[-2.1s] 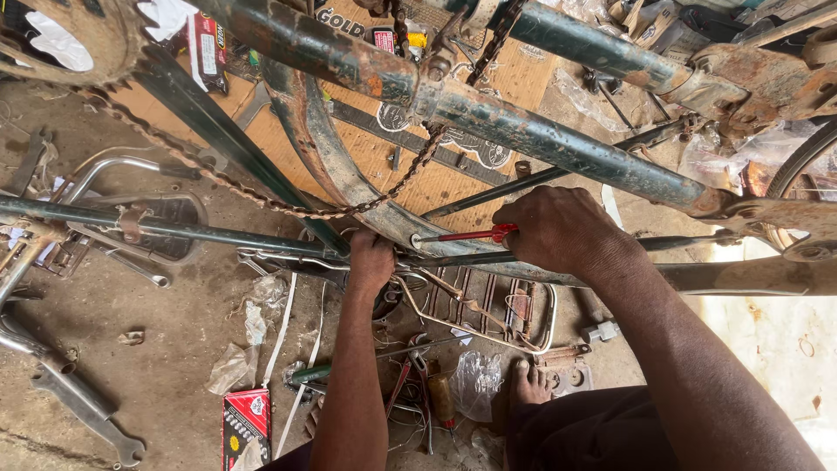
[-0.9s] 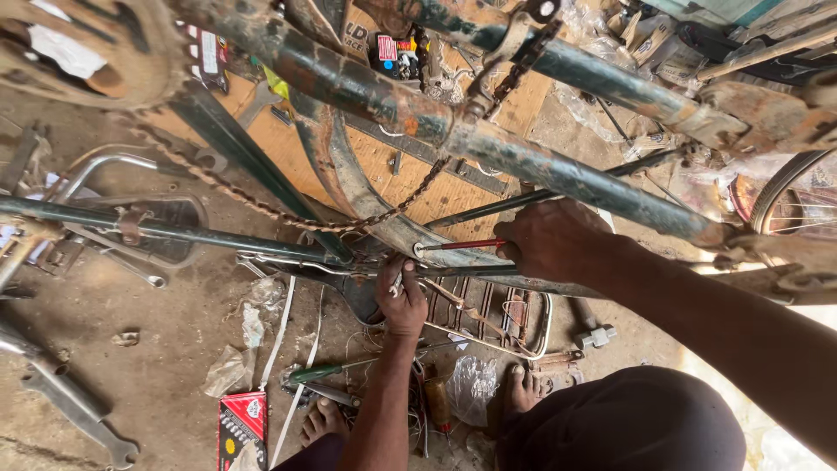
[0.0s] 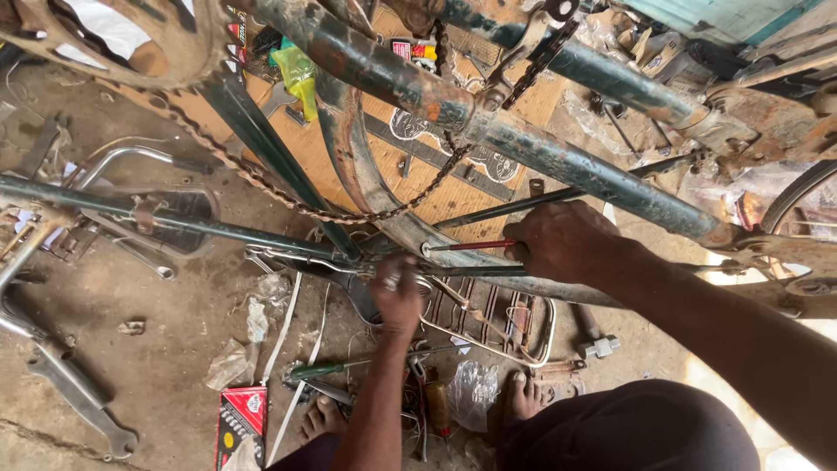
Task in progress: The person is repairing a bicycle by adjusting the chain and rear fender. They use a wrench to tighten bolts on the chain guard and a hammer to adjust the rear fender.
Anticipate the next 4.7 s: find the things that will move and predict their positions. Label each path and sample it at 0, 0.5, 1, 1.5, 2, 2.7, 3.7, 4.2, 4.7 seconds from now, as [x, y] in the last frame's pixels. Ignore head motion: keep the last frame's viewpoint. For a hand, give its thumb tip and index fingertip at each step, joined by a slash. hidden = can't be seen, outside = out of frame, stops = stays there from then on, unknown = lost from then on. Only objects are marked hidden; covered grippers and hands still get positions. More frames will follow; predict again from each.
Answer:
red-handled screwdriver: [492, 245] [490, 246] [485, 257] [628, 440] [557, 351] [538, 403] stops
small silver wrench: [394, 280] [380, 274] [368, 269] hidden hidden hidden hidden hidden hidden
wooden-handled hammer: [596, 343] [596, 343] [596, 343] [596, 343] [596, 343] [624, 340] [508, 242] [481, 242] [464, 250]
left hand: [410, 261]/[416, 261] [400, 241]/[409, 251] [389, 253]/[395, 258] [376, 243]/[381, 232] [409, 255]/[415, 248] [404, 254]/[412, 259] [398, 266]/[408, 254] [396, 268]/[408, 255] [404, 258]/[410, 252]
right hand: [513, 248]/[520, 244] [509, 253]/[522, 244] [561, 262]/[544, 248] [684, 438]/[642, 414] [582, 343]/[570, 329] [595, 317]/[604, 317] [505, 273]/[504, 243] [499, 274]/[490, 248] [489, 282]/[481, 255]

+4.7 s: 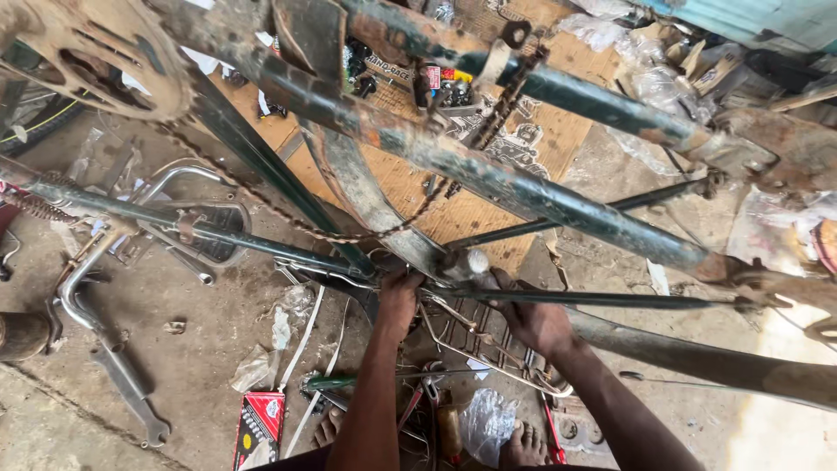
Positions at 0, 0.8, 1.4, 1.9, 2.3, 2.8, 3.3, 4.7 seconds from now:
wooden-handled hammer: [476, 271] [644, 424] stops
left hand: [420, 274]/[426, 269] [425, 271]/[429, 270] [418, 271]/[425, 285] [427, 272]/[429, 274] [431, 272]/[429, 273] [426, 278]/[430, 269] [425, 275]/[429, 269] [400, 291]/[416, 297]
right hand: [499, 304]/[494, 276] [616, 424]/[612, 390] [458, 277]/[468, 265] [444, 265]/[450, 259] [450, 269]/[450, 263] [445, 270]/[445, 264] [442, 266]/[441, 260] [448, 267]/[449, 257]

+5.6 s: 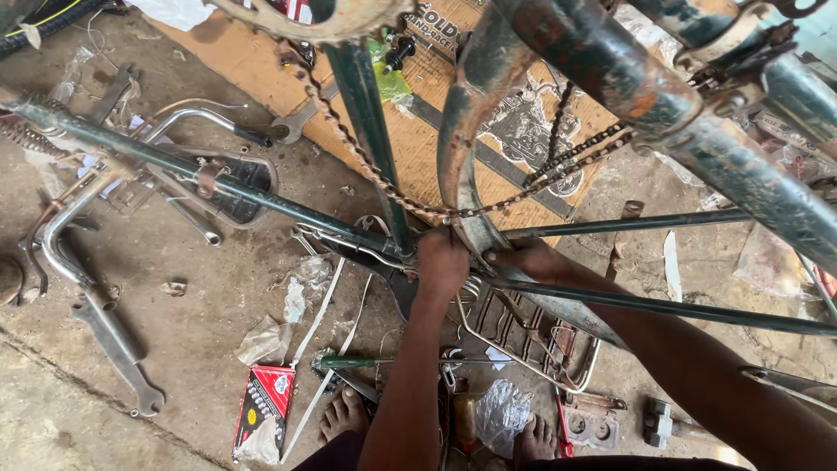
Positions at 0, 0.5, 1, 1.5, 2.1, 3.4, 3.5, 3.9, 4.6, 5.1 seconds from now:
small silver wrench: hidden [435, 259] [438, 255] [446, 267] [458, 284] [428, 243] [451, 281] [429, 237] [429, 247] [425, 260]
left hand: [454, 230]/[457, 240] [450, 251]/[461, 255] [455, 247]/[462, 265] [455, 239]/[452, 245] [458, 263]/[463, 259] [447, 252]/[442, 236] [459, 264]/[454, 252] [449, 242]/[446, 246] [448, 247]/[448, 252] [449, 250]/[455, 254]
right hand: [491, 256]/[490, 257] [486, 255]/[486, 257] [487, 257]/[484, 257] [482, 254]/[481, 257] [480, 253]/[482, 263] [478, 254]/[473, 257] stops

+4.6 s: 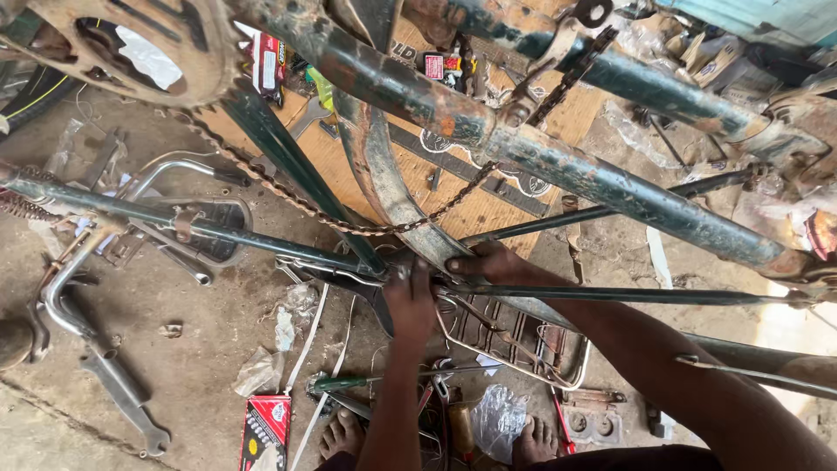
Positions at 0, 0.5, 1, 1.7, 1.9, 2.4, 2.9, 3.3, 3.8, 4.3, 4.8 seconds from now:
small silver wrench: [402, 272] [400, 285] [401, 262] [403, 275] [403, 283] [405, 301] [405, 278] [370, 284] [372, 303] [371, 307] [433, 319]
crumpled clear plastic bag: [497, 420] [497, 420] [497, 420] [497, 420] [497, 420] [497, 420] [497, 420] [497, 420] [534, 435] [530, 423] [530, 423]
small amber oil bottle: [460, 425] [460, 425] [460, 425] [460, 425] [460, 425] [460, 425] [460, 425] [482, 422] [506, 419] [498, 412] [490, 407]
left hand: [420, 270]/[422, 274] [422, 273]/[429, 275] [422, 263]/[430, 266] [420, 270]/[422, 271] [423, 261]/[427, 258] [424, 282]/[431, 285] [415, 274]/[417, 289] [375, 272]/[382, 280] [379, 292]/[383, 290] [381, 295]/[383, 302] [443, 306]/[442, 311]
right hand: [452, 270]/[451, 273] [452, 272]/[451, 275] [451, 271]/[449, 274] [455, 266]/[453, 274] [453, 267]/[453, 274] [453, 272]/[452, 271] [495, 377]/[498, 360] [417, 443]/[424, 431] [437, 427]/[441, 412] [457, 399]/[456, 389] [415, 408]/[419, 396]

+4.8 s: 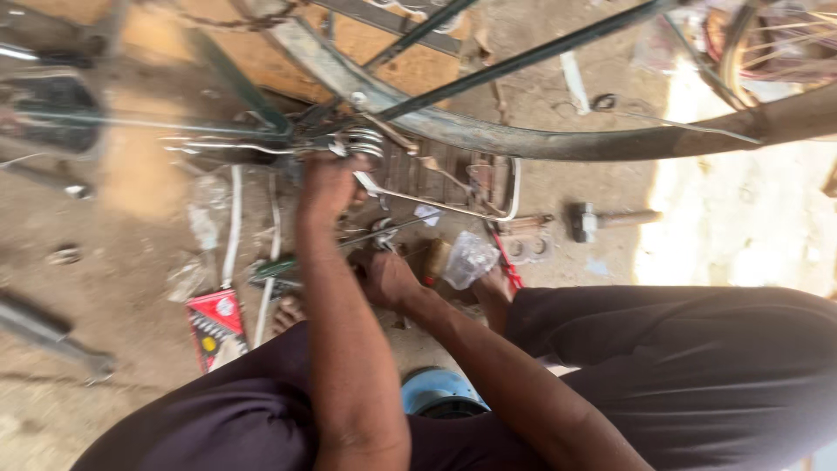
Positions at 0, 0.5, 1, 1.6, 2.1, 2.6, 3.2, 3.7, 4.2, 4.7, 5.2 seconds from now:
small silver wrench: [360, 175] [366, 212] [275, 215] [276, 164] [255, 195] [294, 189] [356, 116] [340, 135] [326, 153] [313, 169] [303, 131]
red-handled pliers: [383, 239] [383, 239] [383, 239] [383, 239] [385, 266] [391, 284] [443, 159] [448, 206] [447, 211] [503, 163] [430, 147]
left hand: [367, 158]/[368, 166] [382, 206]/[380, 212] [281, 200]/[297, 221] [290, 163]/[285, 184] [271, 192]/[276, 190] [306, 189]/[302, 215] [370, 111]/[378, 129] [422, 192]/[439, 201] [426, 181]/[433, 191] [304, 154]/[316, 157] [320, 124]/[328, 128]
right hand: [361, 273]/[364, 263] [366, 241]/[365, 239] [328, 217]/[326, 214] [355, 279]/[368, 251] [371, 297]/[378, 276] [362, 278]/[357, 272] [517, 200]/[507, 171] [448, 259]/[457, 215] [452, 272]/[441, 263] [530, 196]/[526, 193] [463, 168]/[471, 167]

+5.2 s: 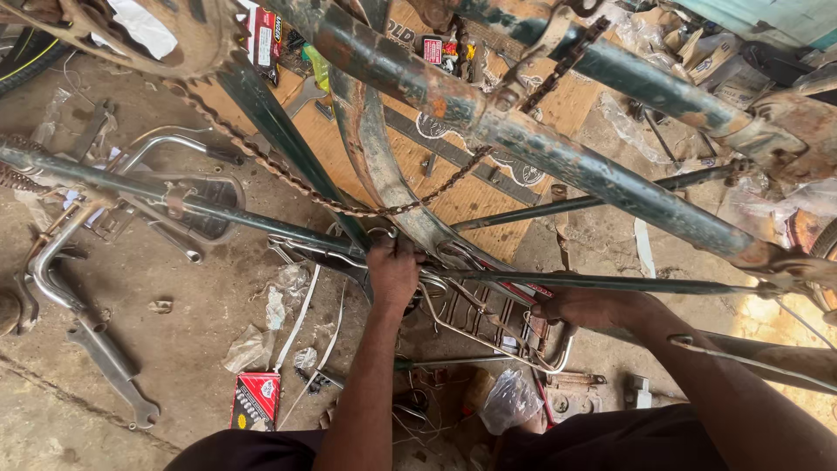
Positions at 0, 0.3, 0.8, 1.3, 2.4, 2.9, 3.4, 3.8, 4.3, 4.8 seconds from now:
small silver wrench: [395, 242] [399, 243] hidden hidden [417, 265] [415, 267] [418, 266] [415, 268] [397, 235] [405, 244]
left hand: [410, 239]/[416, 244] [413, 238]/[420, 247] [415, 229]/[419, 233] [419, 232]/[427, 239] [423, 245]/[432, 250] [420, 249]/[428, 253] [420, 249]/[427, 256] [426, 253]/[433, 252] [417, 243]/[422, 252] [425, 246]/[432, 247]
right hand: [533, 307]/[540, 303] [534, 309]/[543, 305] [530, 315]/[539, 316] [527, 322]/[519, 295] [538, 316]/[528, 294] [534, 316]/[543, 314] [546, 311]/[517, 269] [536, 307]/[525, 295] [536, 305]/[548, 309] [545, 309]/[549, 310]

